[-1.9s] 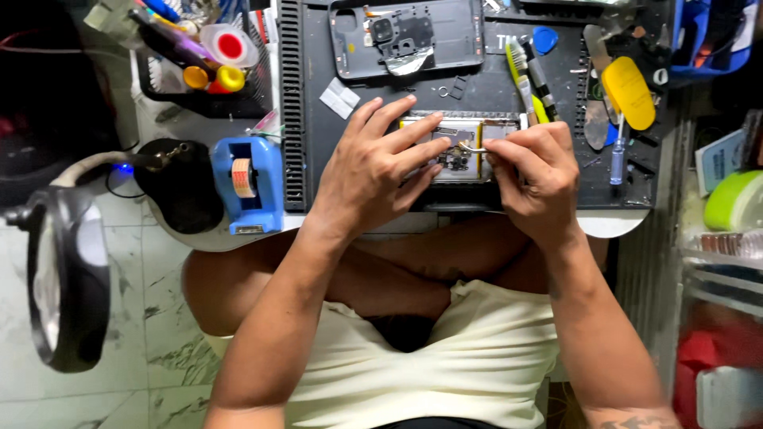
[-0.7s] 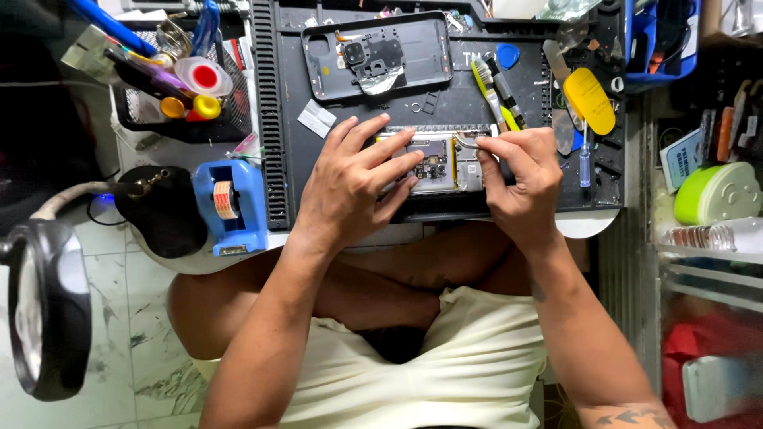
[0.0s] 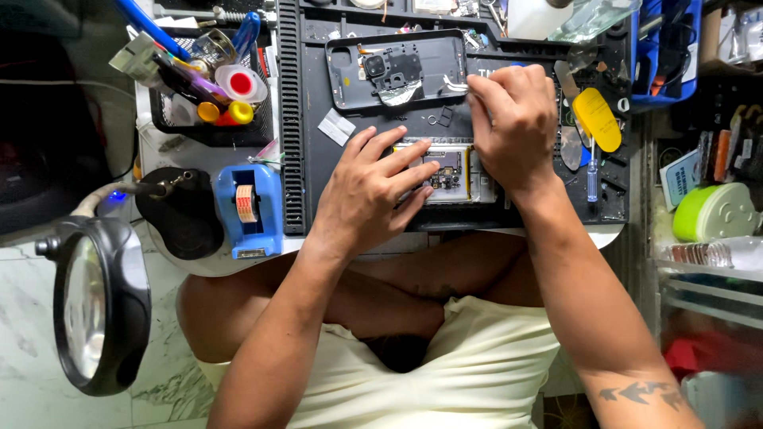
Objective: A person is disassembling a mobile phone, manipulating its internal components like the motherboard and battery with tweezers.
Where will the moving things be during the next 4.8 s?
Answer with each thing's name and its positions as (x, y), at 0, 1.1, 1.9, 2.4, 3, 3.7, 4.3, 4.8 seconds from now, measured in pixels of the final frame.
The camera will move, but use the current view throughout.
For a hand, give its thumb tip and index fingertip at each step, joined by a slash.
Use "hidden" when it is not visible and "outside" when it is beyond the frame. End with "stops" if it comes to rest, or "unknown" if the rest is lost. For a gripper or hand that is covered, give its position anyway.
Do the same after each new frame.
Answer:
curved metal tweezers: (460, 87) (478, 128) (463, 190) (460, 189) stops
right hand: (472, 90)/(472, 80) (490, 133)/(491, 124) (472, 189)/(471, 182) (468, 188)/(467, 181) (467, 191)/(467, 184) (467, 189)/(466, 186) (462, 186)/(462, 186) (460, 191)/(462, 190)

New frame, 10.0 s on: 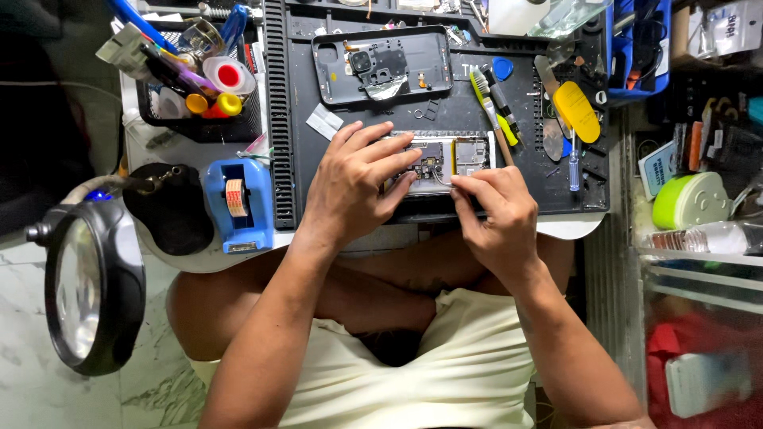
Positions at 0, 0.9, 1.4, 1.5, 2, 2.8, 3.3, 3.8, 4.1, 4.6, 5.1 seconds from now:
curved metal tweezers: (449, 185) (435, 180) (436, 181) (437, 181) (459, 178) (464, 176) (461, 174) (461, 167) (468, 141) (443, 59) (465, 79)
tiny black camera module: hidden hidden hidden hidden hidden hidden hidden (442, 160) (436, 120) (427, 54) (423, 54)
right hand: (456, 185)/(453, 179) (443, 183)/(443, 178) (443, 185)/(444, 183) (443, 185)/(445, 183) (466, 176)/(466, 173) (474, 178)/(468, 170) (472, 179)/(464, 167) (475, 172)/(466, 168) (483, 141)/(473, 141) (457, 66)/(449, 64) (473, 84)/(469, 77)

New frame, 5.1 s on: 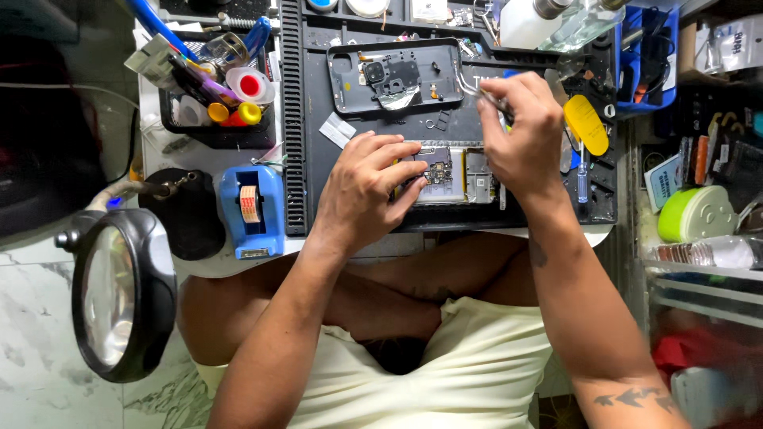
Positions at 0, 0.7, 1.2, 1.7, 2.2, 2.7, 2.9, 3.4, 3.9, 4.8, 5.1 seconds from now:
curved metal tweezers: (477, 92) (477, 184) (465, 186) (467, 184) (466, 185) (464, 189) (463, 188) (467, 186) (478, 187) stops
left hand: (424, 180)/(424, 168) (419, 183)/(422, 147) (413, 184)/(420, 149) (420, 184)/(418, 147) (413, 185)/(420, 148) (419, 184)/(420, 148) (420, 181)/(420, 148) (419, 189)/(423, 147) (426, 179)/(422, 149) (428, 198)/(431, 165) (426, 179)/(424, 169)
right hand: (485, 96)/(481, 89) (483, 192)/(480, 178) (476, 190)/(468, 181) (474, 186)/(472, 180) (473, 188)/(469, 183) (472, 192)/(466, 187) (472, 191)/(466, 186) (474, 190)/(471, 183) (483, 189)/(478, 182) stops

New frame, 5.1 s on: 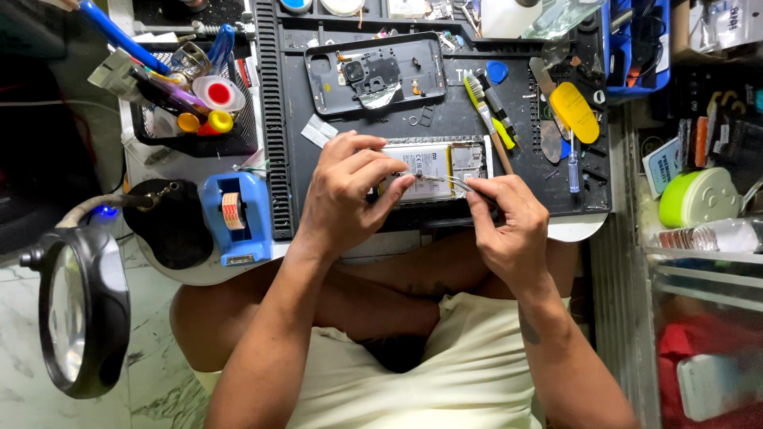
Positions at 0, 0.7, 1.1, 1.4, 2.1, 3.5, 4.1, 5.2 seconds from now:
curved metal tweezers: (463, 186) (464, 184) (464, 182) (464, 180) (454, 176) (440, 174) stops
phone motherboard: (415, 178) (411, 158) (415, 169) (416, 171) stops
left hand: (409, 179)/(406, 168) (399, 166)/(397, 151) (402, 169)/(405, 151) (403, 165)/(405, 148) (416, 190)/(409, 153) stops
right hand: (471, 189)/(466, 181) (470, 189)/(465, 181) (471, 187)/(466, 179) (470, 185)/(465, 177) (461, 180)/(459, 172) (446, 175)/(444, 175) (445, 181)/(441, 176) (445, 182)/(441, 175)

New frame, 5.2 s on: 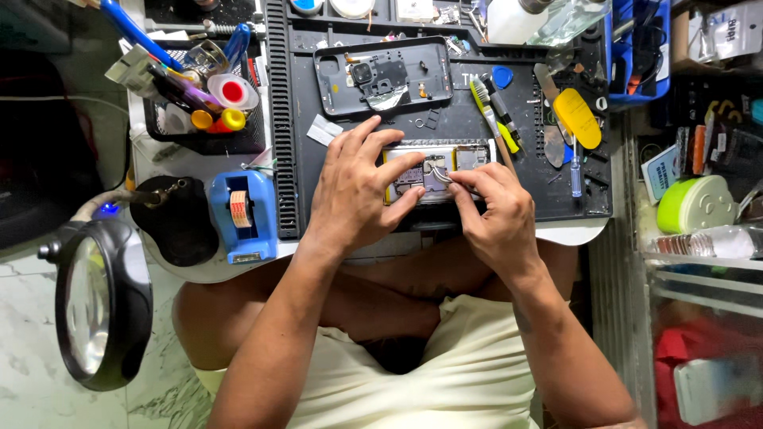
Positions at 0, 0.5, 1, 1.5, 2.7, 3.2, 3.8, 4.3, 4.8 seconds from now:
curved metal tweezers: (445, 176) (444, 176) (443, 179) (447, 171) (469, 177) (474, 177) (482, 169) stops
right hand: (452, 183)/(448, 177) (451, 180)/(449, 176) (448, 181)/(448, 181) (451, 177)/(452, 172) (471, 183)/(468, 170) (480, 185)/(477, 175) (490, 175)/(485, 170) (487, 178)/(481, 173) (491, 173)/(485, 168)

